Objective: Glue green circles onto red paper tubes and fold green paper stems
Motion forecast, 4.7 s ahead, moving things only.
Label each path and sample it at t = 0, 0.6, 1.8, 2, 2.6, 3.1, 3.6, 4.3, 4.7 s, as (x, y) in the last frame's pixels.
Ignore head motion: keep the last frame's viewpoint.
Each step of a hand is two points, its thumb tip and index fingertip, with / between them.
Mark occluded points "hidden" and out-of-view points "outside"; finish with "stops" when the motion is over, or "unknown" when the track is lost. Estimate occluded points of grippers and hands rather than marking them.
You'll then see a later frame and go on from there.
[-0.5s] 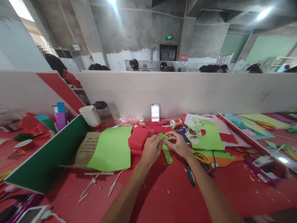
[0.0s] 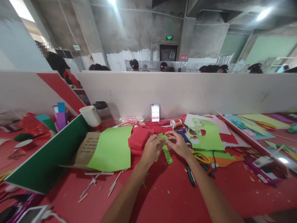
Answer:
flat green paper strip: (160, 149) (163, 155) (164, 152) (164, 154) (165, 147) (164, 147) (164, 149) stops
left hand: (164, 143)/(166, 142) (164, 144)/(165, 145) (164, 144)/(167, 141) (164, 144)/(166, 145) (163, 142)/(164, 143) (161, 140)/(162, 136) (164, 141)/(163, 139) stops

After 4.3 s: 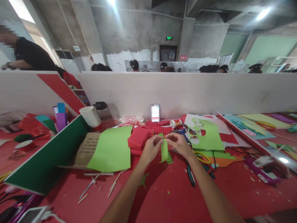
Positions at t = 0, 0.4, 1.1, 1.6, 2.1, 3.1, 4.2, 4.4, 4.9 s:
left hand: (163, 140)/(164, 139) (164, 140)/(164, 141) (163, 140)/(164, 139) (163, 142)/(163, 144) (163, 144)/(162, 147) (164, 142)/(164, 140) (163, 140)/(164, 142) (163, 140)/(164, 143) (163, 140)/(164, 140)

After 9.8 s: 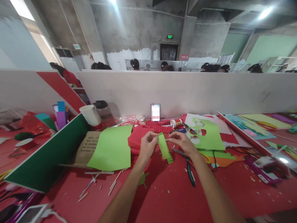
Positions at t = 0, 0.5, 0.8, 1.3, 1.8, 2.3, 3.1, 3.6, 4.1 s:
flat green paper strip: (163, 147) (165, 149) (164, 151) (167, 152) (167, 154) (166, 159) (168, 152) (162, 149) (163, 144)
left hand: (158, 137)/(158, 137) (160, 138)/(160, 139) (162, 141)/(163, 141) (163, 143)/(165, 143) (162, 146)/(166, 146) (159, 149)/(166, 147) (164, 142)/(164, 144) (163, 142)/(164, 141) (162, 143)/(162, 146)
right hand: (170, 140)/(169, 138) (164, 147)/(161, 145) (166, 140)/(163, 140) (166, 142)/(166, 140) (166, 144)/(166, 142) (165, 146)/(164, 144) (168, 139)/(168, 138) (165, 141)/(165, 139) (164, 142)/(164, 139)

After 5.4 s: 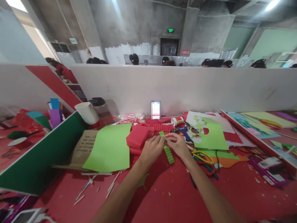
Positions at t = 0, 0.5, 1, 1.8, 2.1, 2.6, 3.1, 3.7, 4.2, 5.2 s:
flat green paper strip: (165, 142) (159, 155) (159, 156) (163, 151) (164, 152) (165, 153) (165, 149) (165, 151) (165, 153) (166, 154)

